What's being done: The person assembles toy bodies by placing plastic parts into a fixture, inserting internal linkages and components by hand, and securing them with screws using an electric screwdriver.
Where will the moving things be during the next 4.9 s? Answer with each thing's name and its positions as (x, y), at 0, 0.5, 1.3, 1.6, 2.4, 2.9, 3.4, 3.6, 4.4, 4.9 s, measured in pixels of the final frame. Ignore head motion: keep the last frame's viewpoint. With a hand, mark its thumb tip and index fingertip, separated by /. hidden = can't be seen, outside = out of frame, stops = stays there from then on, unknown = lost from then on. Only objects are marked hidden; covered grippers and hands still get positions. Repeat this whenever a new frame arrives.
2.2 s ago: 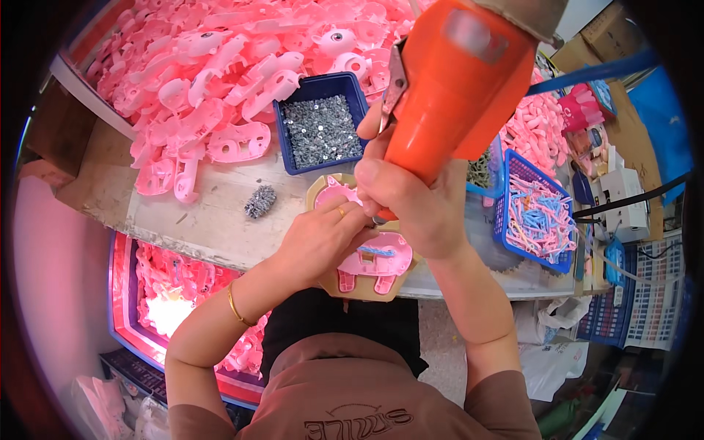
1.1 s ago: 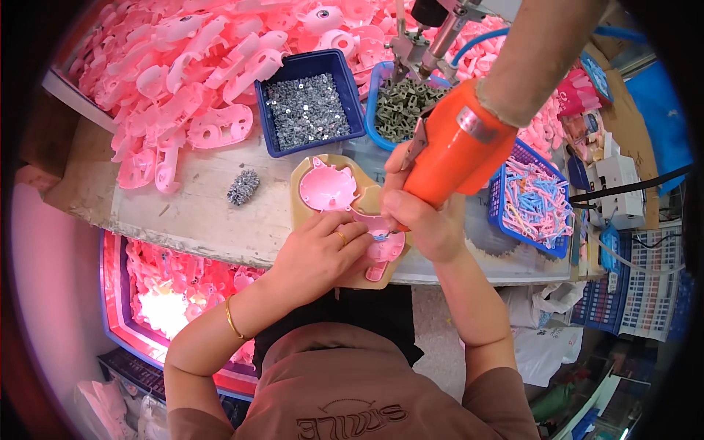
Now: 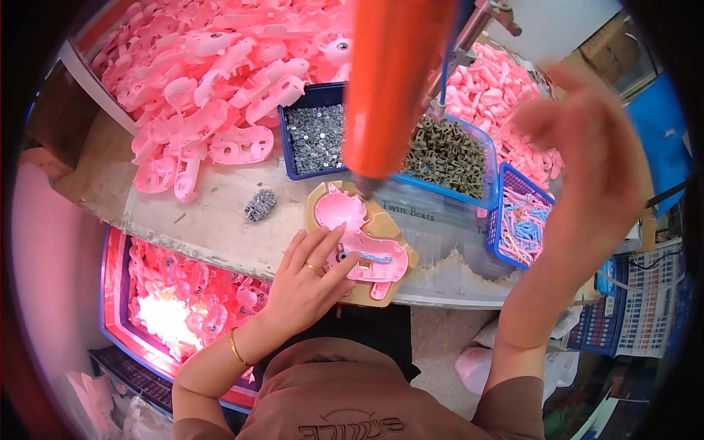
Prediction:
black auto-feed screwdriver: (468, 27) (478, 76) (477, 100) (489, 66) outside stops
pink toy leg: hidden hidden hidden hidden hidden hidden hidden hidden (359, 262) (374, 268)
left hand: (347, 284)/(355, 257) (351, 286)/(358, 258) (352, 285)/(359, 257) (337, 285)/(335, 274) (243, 314)/(243, 278) (303, 313)/(304, 285) (317, 310)/(320, 296) (335, 301)/(347, 284) (353, 290)/(365, 277) (371, 301)/(383, 279)
right hand: (543, 92)/(526, 56) (493, 14)/outside (406, 115)/(420, 65) outside (494, 154)/(493, 151) (521, 151)/(525, 143) (515, 153)/(526, 142) (529, 167)/(537, 151) (520, 163)/(521, 159) (470, 176)/(466, 165)

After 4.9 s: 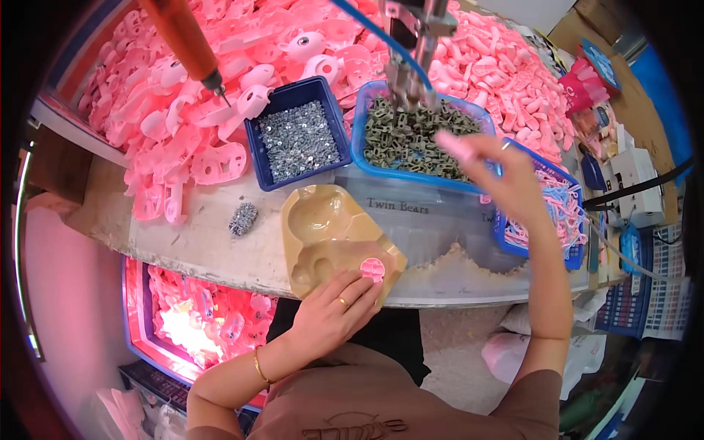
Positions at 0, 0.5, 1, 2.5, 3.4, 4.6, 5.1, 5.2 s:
pink toy body shell: hidden hidden (181, 71) (344, 227) (352, 255) (353, 254) (344, 251) (344, 251)
pink toy leg: (372, 271) hidden hidden (364, 294) (370, 298) stops
pink toy leg: (453, 145) (331, 283) (333, 279) (330, 295) stops
left hand: (369, 307)/(378, 284) (280, 285)/(281, 272) (188, 101)/(177, 81) (263, 245)/(261, 199) (356, 298)/(349, 238) (361, 298)/(356, 238) (353, 229)/(362, 216) (352, 229)/(364, 225)
right hand: (469, 160)/(465, 148) (342, 312)/(339, 293) (345, 303)/(344, 293) (372, 283)/(351, 255) (381, 293)/(378, 243) (403, 132)/(403, 126) (365, 240)/(364, 224) (373, 247)/(373, 231)

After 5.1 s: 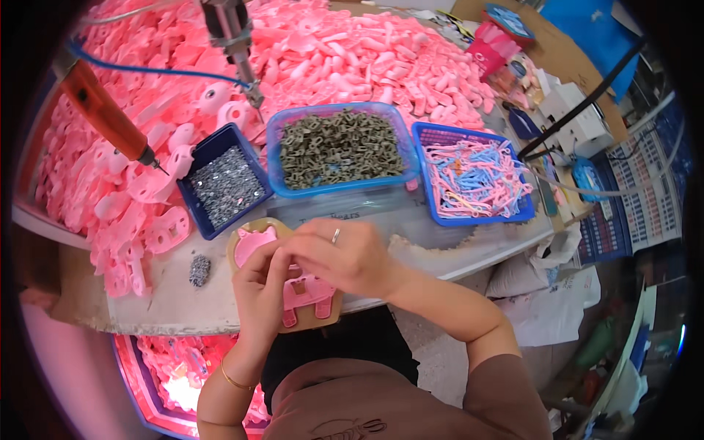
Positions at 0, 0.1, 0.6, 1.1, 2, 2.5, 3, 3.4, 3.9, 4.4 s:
pink toy body shell: (295, 284) (295, 284) (295, 284) (295, 284) (295, 284) (295, 284) (295, 284) (295, 284) (282, 275) (291, 274)
gray plastic connector: hidden hidden (291, 279) (287, 281) (304, 278) (304, 298) (285, 285) (284, 282) hidden hidden
blue linkage arm: hidden hidden hidden (452, 141) (314, 270) (316, 296) (296, 287) (295, 285) (285, 286) (296, 282)
left hand: (286, 252)/(293, 239) (287, 253)/(297, 246) (279, 273)/(286, 273) (275, 273)/(284, 274) (284, 265)/(298, 275) (292, 282)/(303, 292) (249, 281)/(252, 270) (260, 290)/(258, 279) (280, 313)/(281, 292) (283, 313)/(285, 292)
right hand: (299, 258)/(292, 245) (307, 262)/(301, 249) (449, 167)/(446, 159) (446, 141)/(450, 136) (329, 270)/(338, 263) (317, 301)/(311, 287) (297, 294)/(298, 281) (295, 290)/(297, 278) (297, 287)/(295, 277) (321, 285)/(322, 276)

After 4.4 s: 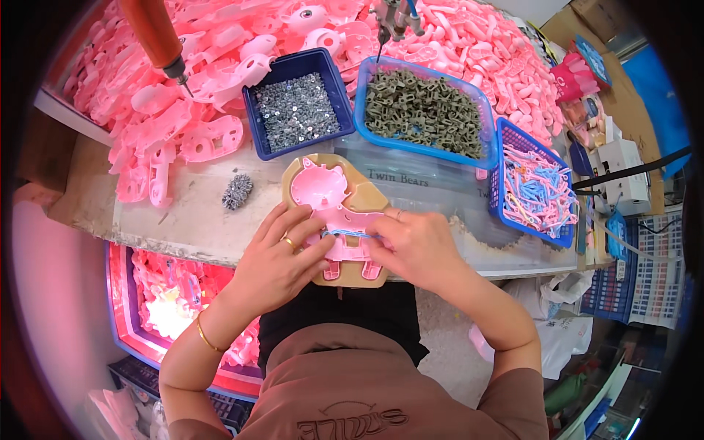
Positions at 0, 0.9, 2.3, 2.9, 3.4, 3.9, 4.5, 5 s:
orange electric screwdriver: (152, 33) outside (428, 59) (439, 94) (448, 136) (449, 149) (395, 44) (160, 29)
black auto-feed screwdriver: (394, 15) (394, 15) (394, 15) (394, 15) (394, 15) (394, 15) (411, 0) outside
left hand: (319, 263)/(330, 241) (282, 143)/(279, 131) (351, 223)/(341, 212) (356, 238)/(352, 220) (357, 260)/(357, 241) (358, 259)/(358, 242) (341, 260)/(345, 238) (334, 270)/(344, 238)
right hand: (371, 244)/(376, 235) outside (319, 160)/(312, 115) (340, 179)/(339, 130) (371, 189)/(378, 182) (372, 203)/(373, 185) (367, 126)/(368, 47) unknown

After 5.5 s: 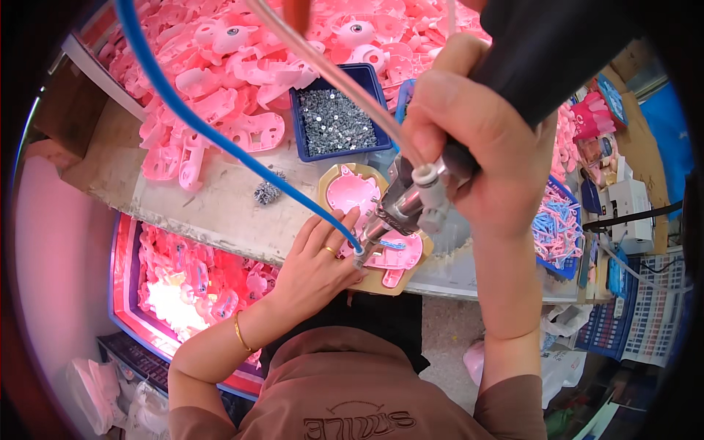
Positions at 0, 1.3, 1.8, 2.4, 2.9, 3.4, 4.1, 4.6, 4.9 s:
black auto-feed screwdriver: (512, 93) (455, 47) stops
pink toy body shell: hidden hidden hidden hidden hidden hidden (159, 152) (160, 139) (235, 183)
pink toy leg: hidden hidden hidden (452, 237) (384, 255) (391, 259) (394, 266) (395, 271) (395, 272)
pink toy leg: hidden hidden hidden hidden hidden (483, 183) (355, 259) stops
left hand: (357, 274)/(363, 246) (165, 301)/(158, 263) (283, 303)/(286, 269) (429, 271)/(458, 252) (376, 289)/(394, 269) (382, 294)/(394, 270) (285, 233)/(288, 215) (173, 136)/(173, 129) (210, 230)/(220, 215)
right hand: (446, 107)/(409, 95) (520, 134)/(520, 132) (508, 138)/(512, 131) (474, 231)/(459, 217) (516, 140)/(516, 136) (491, 200)/(490, 181) (362, 291)/(362, 272) (374, 278)/(375, 267) (398, 259)/(399, 249)

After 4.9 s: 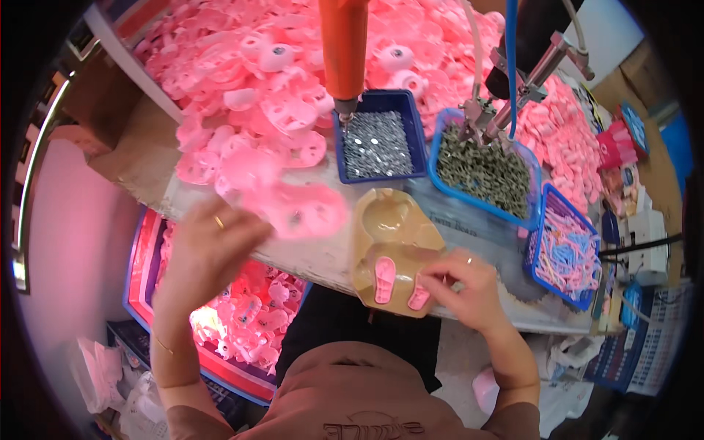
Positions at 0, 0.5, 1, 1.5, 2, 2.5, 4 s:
pink toy body shell: (280, 200) (409, 254) (406, 259) (407, 258) (407, 260) (405, 261) (404, 254)
left hand: (248, 241)/(261, 228) (377, 300)/(395, 272) (397, 292)/(409, 244) (394, 291)/(410, 245) (391, 290)/(406, 245) (391, 291)/(405, 246) (405, 242)/(406, 244)
right hand: (425, 283)/(427, 273) (444, 283)/(449, 255) (429, 298)/(437, 253) (424, 298)/(433, 255) (439, 268)/(447, 240) (485, 157)/(486, 147) (555, 239)/(558, 233)

